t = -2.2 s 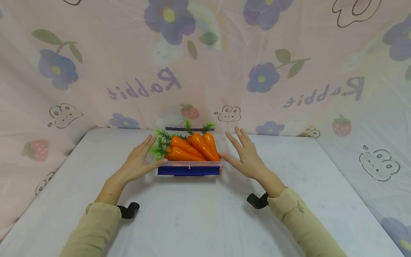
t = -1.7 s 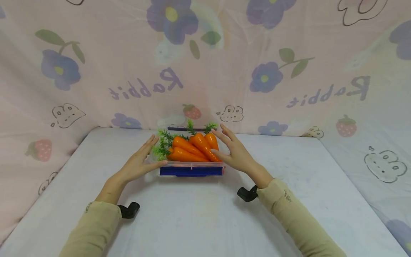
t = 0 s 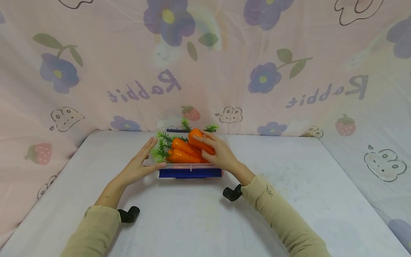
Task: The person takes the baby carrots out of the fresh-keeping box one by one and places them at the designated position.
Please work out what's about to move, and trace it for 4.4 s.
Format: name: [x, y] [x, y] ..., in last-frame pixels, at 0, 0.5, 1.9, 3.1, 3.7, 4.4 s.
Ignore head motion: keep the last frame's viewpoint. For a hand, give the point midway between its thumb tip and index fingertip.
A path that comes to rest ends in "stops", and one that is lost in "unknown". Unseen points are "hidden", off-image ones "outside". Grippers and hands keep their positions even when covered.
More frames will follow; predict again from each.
orange toy carrot: [202, 143] [212, 135] [243, 141] [243, 154] [239, 153] [239, 153]
right hand: [199, 145] [210, 136] [243, 139] [245, 147] [238, 132] [219, 128]

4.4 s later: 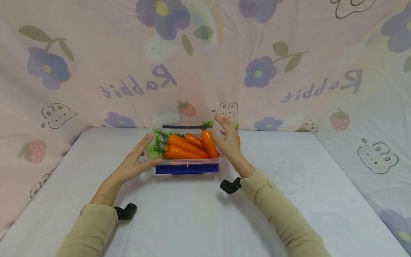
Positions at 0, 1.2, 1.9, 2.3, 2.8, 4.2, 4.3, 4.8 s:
orange toy carrot: [209, 143] [205, 141] [204, 140] [203, 136] [206, 131] [231, 127] [232, 127] [239, 132]
right hand: [215, 124] [205, 139] [201, 137] [199, 134] [201, 129] [227, 125] [229, 126] [237, 130]

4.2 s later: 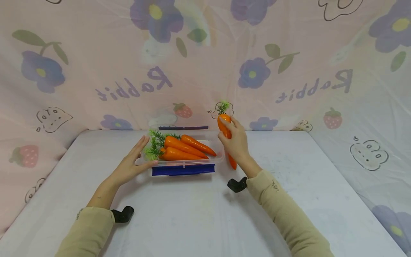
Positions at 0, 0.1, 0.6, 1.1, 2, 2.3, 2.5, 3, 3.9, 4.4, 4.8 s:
orange toy carrot: [226, 127] [227, 128] [234, 132] [239, 141] [241, 149] [242, 150] stops
right hand: [222, 126] [224, 126] [232, 130] [238, 135] [240, 142] [240, 138] [238, 135] [218, 126] [184, 135] [174, 152] [174, 154]

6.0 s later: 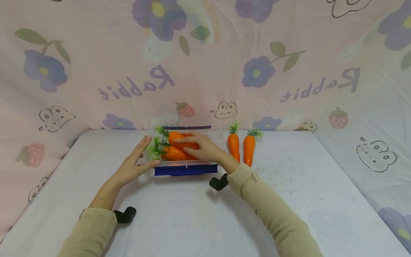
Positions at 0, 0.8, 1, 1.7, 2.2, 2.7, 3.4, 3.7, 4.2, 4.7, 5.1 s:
orange toy carrot: [184, 141] [204, 133] [212, 131] [234, 130] [246, 134] [257, 139] [262, 146] [259, 147] [255, 147] stops
right hand: [181, 146] [201, 136] [209, 133] [231, 130] [244, 134] [257, 137] [263, 142] [260, 144] [257, 142] [250, 132] [237, 127]

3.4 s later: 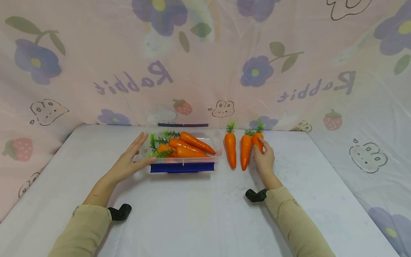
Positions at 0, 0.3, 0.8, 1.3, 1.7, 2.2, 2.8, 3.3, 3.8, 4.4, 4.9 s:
right hand: [260, 142] [257, 143] [253, 141] [247, 131] [235, 126] [220, 128] [202, 135] [191, 143] [184, 152] stops

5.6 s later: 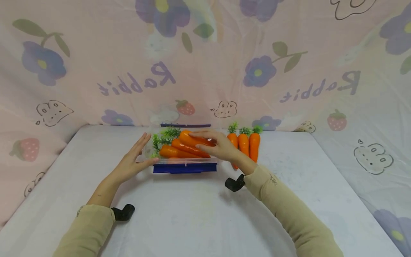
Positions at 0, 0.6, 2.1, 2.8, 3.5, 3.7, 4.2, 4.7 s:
orange toy carrot: [195, 141] [214, 136] [260, 135] [269, 142] [267, 147] [269, 147] [269, 149] [270, 150]
right hand: [194, 141] [211, 137] [261, 133] [272, 139] [270, 142] [269, 141] [261, 132] [245, 126]

